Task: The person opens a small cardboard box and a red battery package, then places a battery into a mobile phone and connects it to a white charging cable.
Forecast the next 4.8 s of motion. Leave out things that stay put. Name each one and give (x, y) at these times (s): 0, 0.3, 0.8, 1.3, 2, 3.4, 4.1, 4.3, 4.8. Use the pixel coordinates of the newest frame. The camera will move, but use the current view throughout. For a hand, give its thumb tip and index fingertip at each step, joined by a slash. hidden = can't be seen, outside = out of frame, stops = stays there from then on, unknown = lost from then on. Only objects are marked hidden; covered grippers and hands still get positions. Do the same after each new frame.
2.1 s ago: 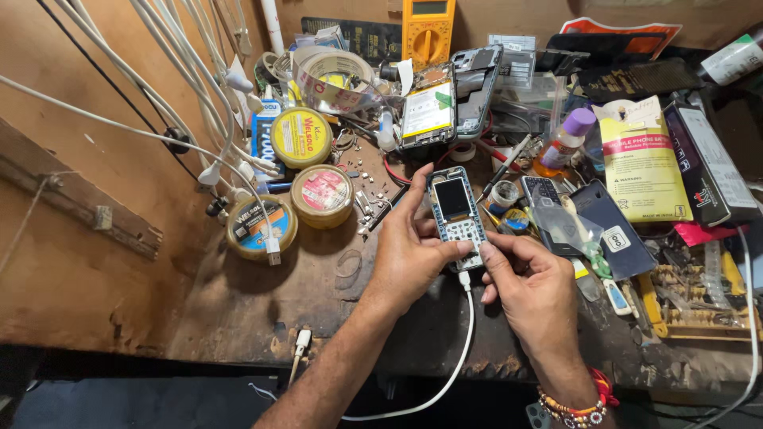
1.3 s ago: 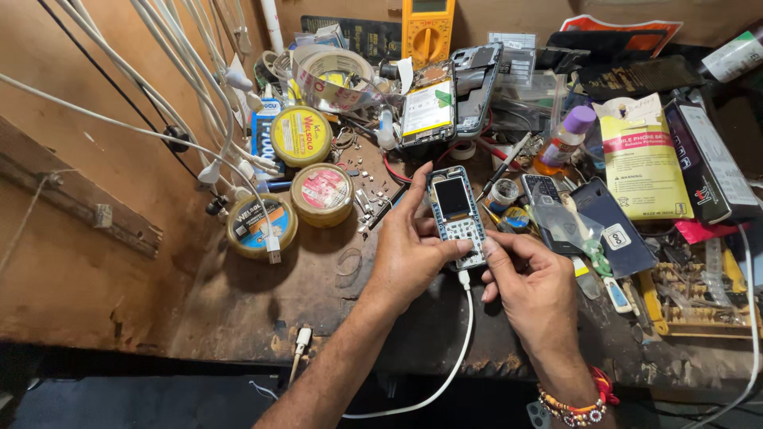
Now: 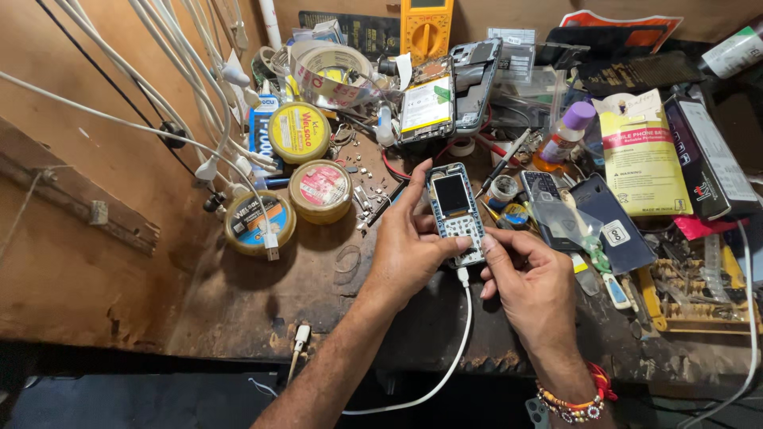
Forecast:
left hand: (467, 242)/(428, 159) (466, 244)/(428, 160) (466, 244)/(424, 162) (464, 242)/(422, 167) (463, 241)/(418, 170) (461, 241)/(423, 164) (464, 242)/(427, 171) (460, 235)/(424, 172) (425, 201)/(427, 174)

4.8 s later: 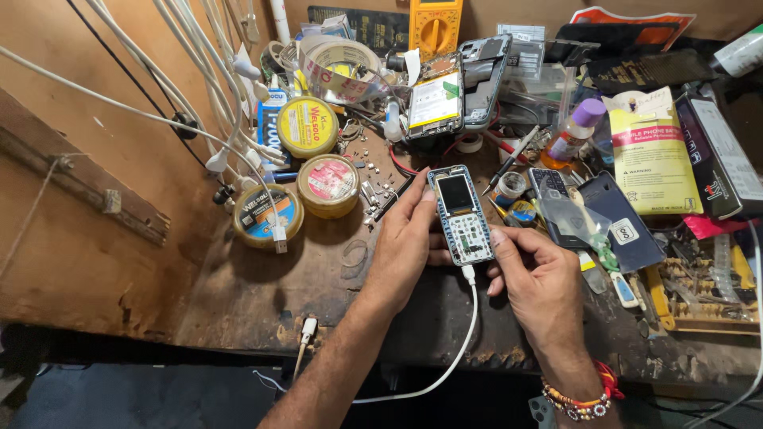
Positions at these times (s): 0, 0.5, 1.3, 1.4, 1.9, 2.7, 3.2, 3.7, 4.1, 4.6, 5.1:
left hand: (432, 195)/(435, 169) (469, 233)/(436, 163) (468, 238)/(440, 164) (468, 240)/(442, 168) (468, 243)/(446, 164) (468, 247)/(448, 165) (469, 242)/(449, 165) (467, 244)/(447, 164) (468, 248)/(448, 164) (469, 246)/(448, 163) (468, 238)/(436, 162)
right hand: (494, 235)/(482, 230) (493, 236)/(482, 231) (492, 236)/(505, 199) (488, 238)/(512, 189) (465, 223)/(482, 173) (483, 222)/(498, 186) (500, 243)/(503, 230) (502, 242)/(503, 229) (500, 230)/(503, 208) (493, 214)/(510, 177) (525, 233)/(521, 225)

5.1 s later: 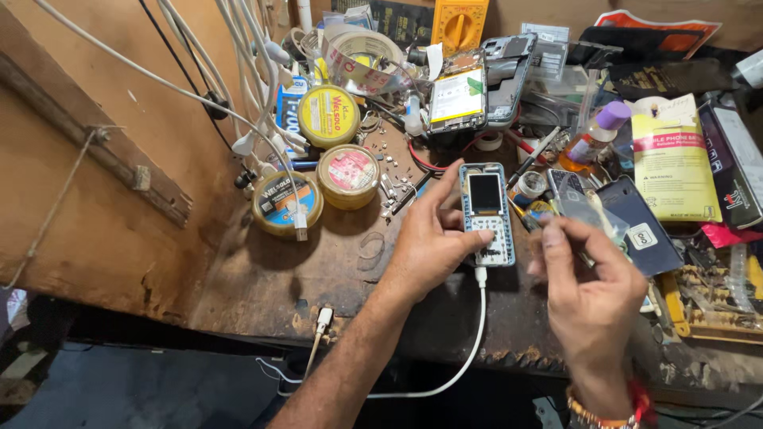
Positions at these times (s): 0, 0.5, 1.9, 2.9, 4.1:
small keypad mobile phone: (486, 214) (484, 210) (462, 198) (458, 190) (467, 212)
white charging cable: (472, 354) (472, 354) (464, 343) (466, 360) (450, 353)
left hand: (488, 234)/(459, 158) (488, 231)/(451, 158) (473, 214)/(424, 150) (473, 212)/(429, 151) (453, 233)/(450, 204)
right hand: (550, 231)/(545, 223) (498, 275)/(494, 292) (473, 256)/(462, 276) (487, 278)/(473, 295) (492, 281)/(477, 274)

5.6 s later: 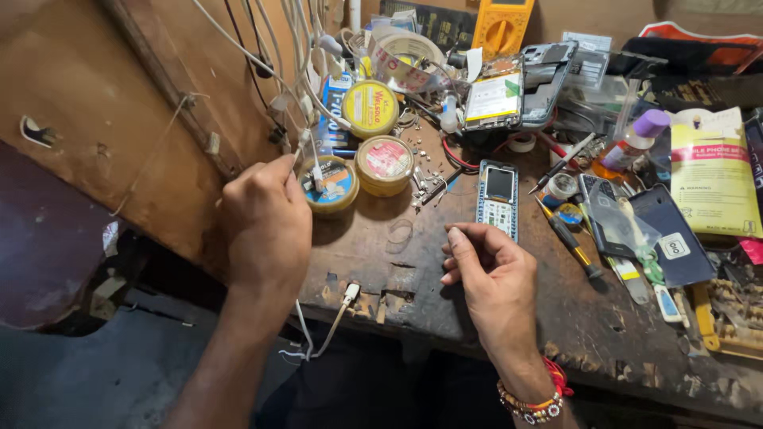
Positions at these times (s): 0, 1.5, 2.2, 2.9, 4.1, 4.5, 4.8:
small keypad mobile phone: (497, 200) (514, 185) (516, 166) (498, 206) (503, 209) (514, 181) hidden
white charging cable: (302, 322) (293, 266) stops
red phone battery: hidden hidden hidden (500, 209) (637, 220) (572, 204) (547, 194)
left hand: (291, 170)/(292, 158) (526, 217)/(493, 155) (504, 187)/(508, 159) (484, 190)/(515, 181) (496, 227)/(509, 188) (538, 211)/(531, 173) (531, 188)/(537, 164)
right hand: (455, 236)/(449, 230) (550, 227)/(549, 221) (551, 222)/(549, 217) (538, 181)/(539, 181) (676, 227)/(674, 221) (595, 223)/(604, 212) (569, 208)/(583, 201)

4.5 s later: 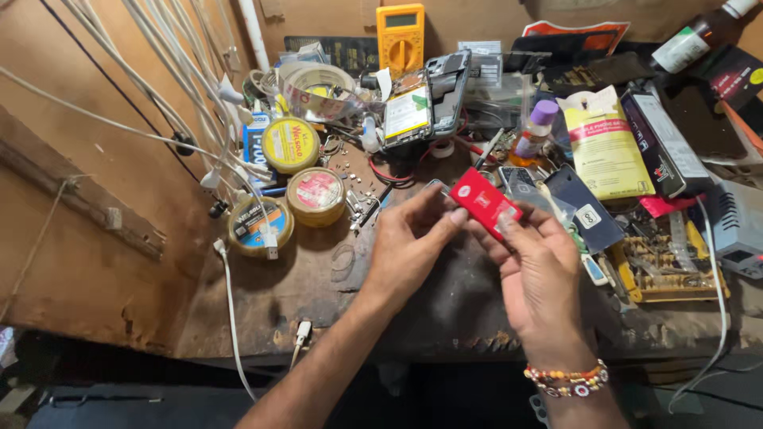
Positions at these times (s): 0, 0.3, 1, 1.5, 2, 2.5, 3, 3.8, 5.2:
red phone battery: (485, 204) (463, 199) (451, 198) (448, 199) (444, 194) (434, 205) (435, 207) (434, 207) (427, 210)
left hand: (457, 217)/(445, 183) (447, 197)/(449, 173) (445, 198)/(445, 178) (441, 199)/(438, 178) (436, 196)/(432, 179) (446, 201)/(440, 183) (443, 202)/(440, 188) (443, 202)/(437, 187) (432, 201)/(428, 184)
right hand: (509, 217)/(515, 205) (484, 208)/(495, 199) (465, 187)/(474, 185) (461, 188)/(470, 187) (472, 184)/(475, 184) (473, 185)/(473, 186) (461, 190)/(464, 192) (452, 188)/(461, 185) (440, 181)/(457, 175)

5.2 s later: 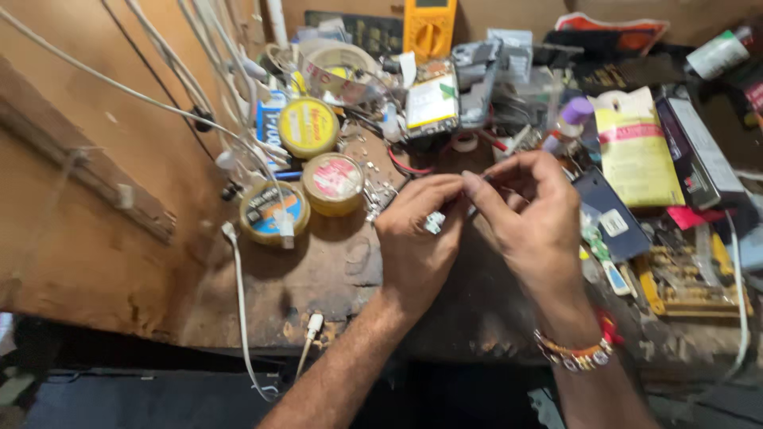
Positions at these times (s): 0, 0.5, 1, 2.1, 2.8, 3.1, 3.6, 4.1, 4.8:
red phone battery: (457, 206) (524, 198) (657, 226) (657, 251) (588, 252) (608, 223) (563, 170) (526, 181) (512, 200)
small clear plastic pouch: hidden hidden (573, 209) (552, 193) (526, 224) (496, 241) (488, 249) (478, 238) (473, 257)
left hand: (464, 197)/(462, 179) (513, 195)/(510, 168) (534, 199)/(540, 185) (524, 158)/(525, 163) (517, 218)/(516, 226) (489, 225)/(490, 225) (478, 239)/(484, 231) (472, 222)/(482, 217) (468, 196)/(475, 216)
right hand: (473, 176)/(491, 170) (530, 213)/(536, 189) (653, 232)/(661, 225) (629, 231)/(621, 207) (567, 232)/(554, 228) (594, 213)/(594, 195) (589, 162)/(597, 148) (550, 167)/(552, 158) (534, 181)/(529, 169)

